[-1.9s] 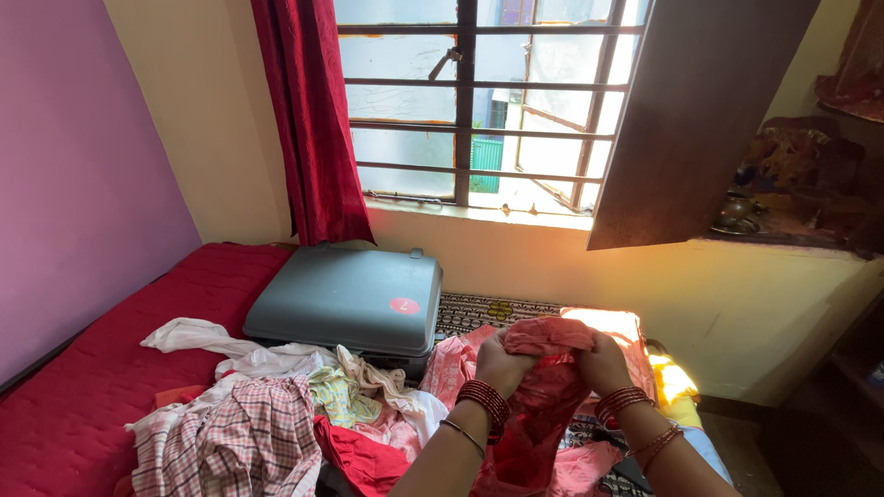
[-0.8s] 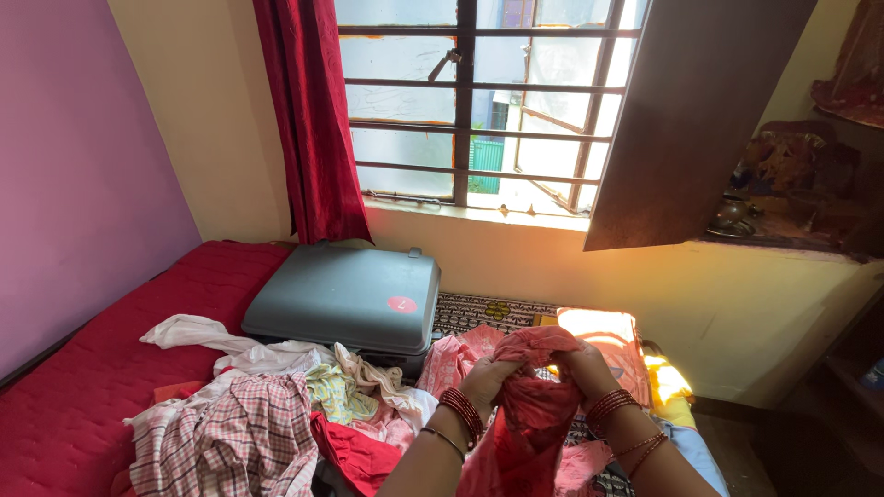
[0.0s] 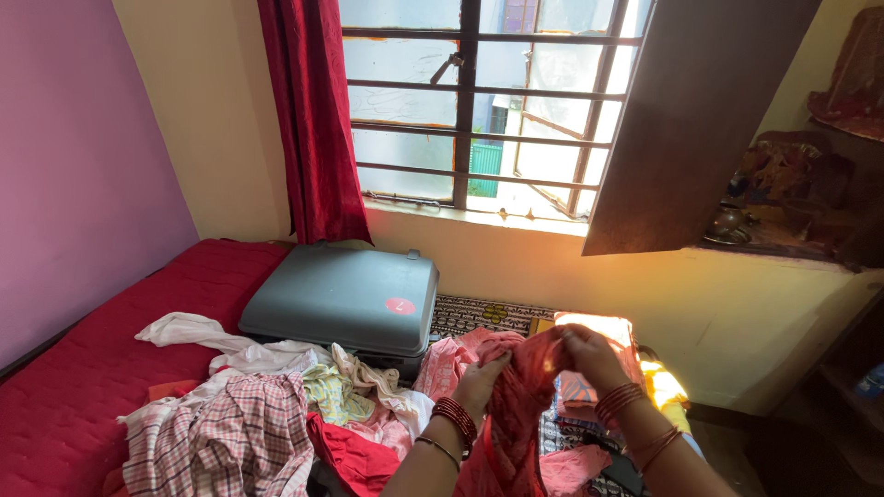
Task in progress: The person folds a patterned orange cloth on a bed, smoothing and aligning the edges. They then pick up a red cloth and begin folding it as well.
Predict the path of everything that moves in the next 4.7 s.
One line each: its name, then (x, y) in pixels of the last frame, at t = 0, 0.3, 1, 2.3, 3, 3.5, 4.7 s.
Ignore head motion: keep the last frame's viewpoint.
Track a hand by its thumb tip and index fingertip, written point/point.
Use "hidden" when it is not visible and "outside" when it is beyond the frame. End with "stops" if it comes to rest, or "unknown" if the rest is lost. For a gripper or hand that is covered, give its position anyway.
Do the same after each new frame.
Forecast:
coral-red patterned garment: (514, 414) (503, 393) (478, 391) (519, 399) (537, 414) (533, 432) (524, 433)
left hand: (505, 351)/(516, 351) (467, 358)/(471, 356) (434, 338)/(443, 338) (427, 398)/(421, 395) (486, 310)/(484, 314) (542, 337)/(530, 333) (513, 371)/(513, 367)
right hand: (565, 331)/(552, 337) (608, 272)/(594, 276) (635, 307)/(627, 311) (580, 293)/(568, 295) (610, 350)/(611, 357) (532, 362)/(532, 348) (558, 346)/(547, 348)

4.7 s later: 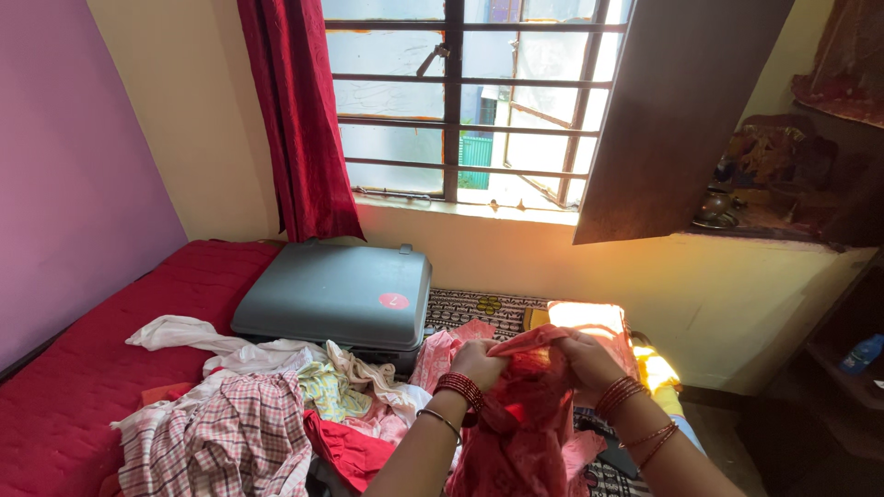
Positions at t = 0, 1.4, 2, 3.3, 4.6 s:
coral-red patterned garment: (522, 421) (534, 425) (524, 422) (532, 430) (512, 386)
left hand: (509, 360)/(510, 356) (526, 360)/(525, 344) (489, 347)/(498, 342) (525, 381)/(522, 361) (451, 357)/(461, 360)
right hand: (554, 333)/(542, 336) (557, 349)/(554, 343) (530, 366)/(520, 355) (557, 355)/(547, 344) (628, 255)/(610, 260)

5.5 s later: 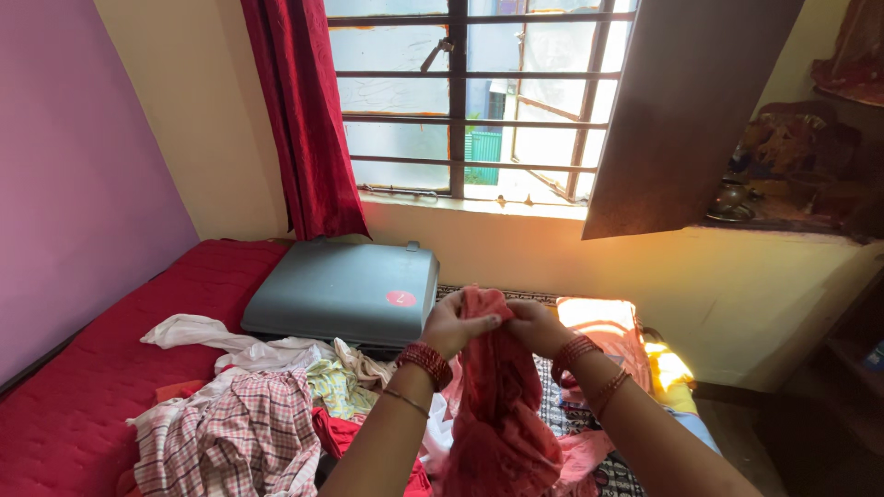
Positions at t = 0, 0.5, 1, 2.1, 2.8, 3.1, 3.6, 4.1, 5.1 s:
coral-red patterned garment: (497, 407) (474, 356) (452, 383) (509, 392) (520, 371) (559, 394) (589, 350) (580, 358) (568, 381)
left hand: (496, 320)/(488, 302) (455, 351)/(458, 348) (412, 296)/(426, 295) (580, 357)/(590, 369) (606, 365)/(608, 368) (531, 379)/(543, 390) (461, 371)/(487, 378) (407, 315)/(434, 300) (501, 365)/(493, 358)
right hand: (501, 320)/(490, 315) (481, 245)/(471, 243) (459, 356)/(453, 324) (478, 343)/(462, 338) (508, 320)/(492, 314) (523, 320)/(507, 313) (553, 296)/(539, 286) (586, 272)/(574, 260) (532, 300)/(517, 286)

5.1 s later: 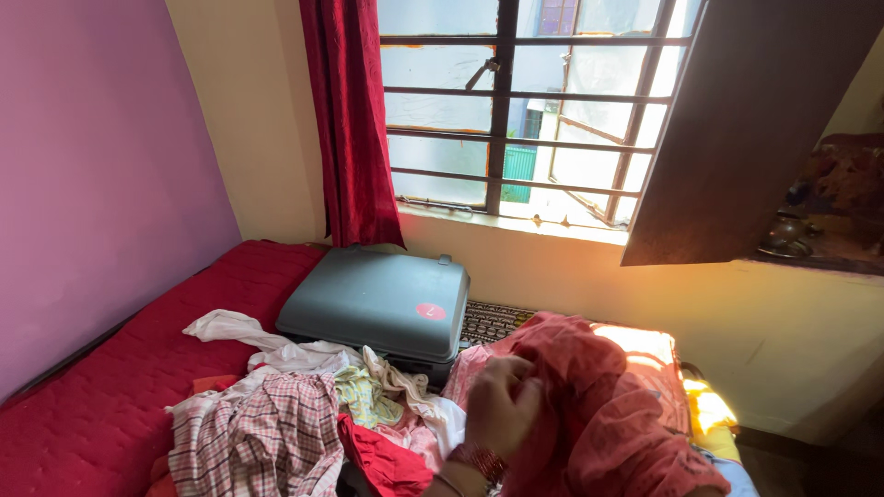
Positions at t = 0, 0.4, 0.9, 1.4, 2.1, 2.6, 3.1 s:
coral-red patterned garment: (601, 407) (600, 376) (522, 424) (527, 389) (537, 384) (525, 365) (483, 430)
left hand: (532, 385)/(524, 377) (603, 446)/(592, 424) (468, 363)/(465, 363) (482, 369)/(461, 358) (476, 370)/(478, 363) (414, 298)/(431, 294) (484, 396)/(495, 399)
right hand: (565, 320)/(551, 305) (556, 331)/(540, 317) (537, 374)/(516, 367) (588, 310)/(572, 297) (608, 320)/(582, 318) (642, 306)/(619, 310) (491, 421)/(487, 404)

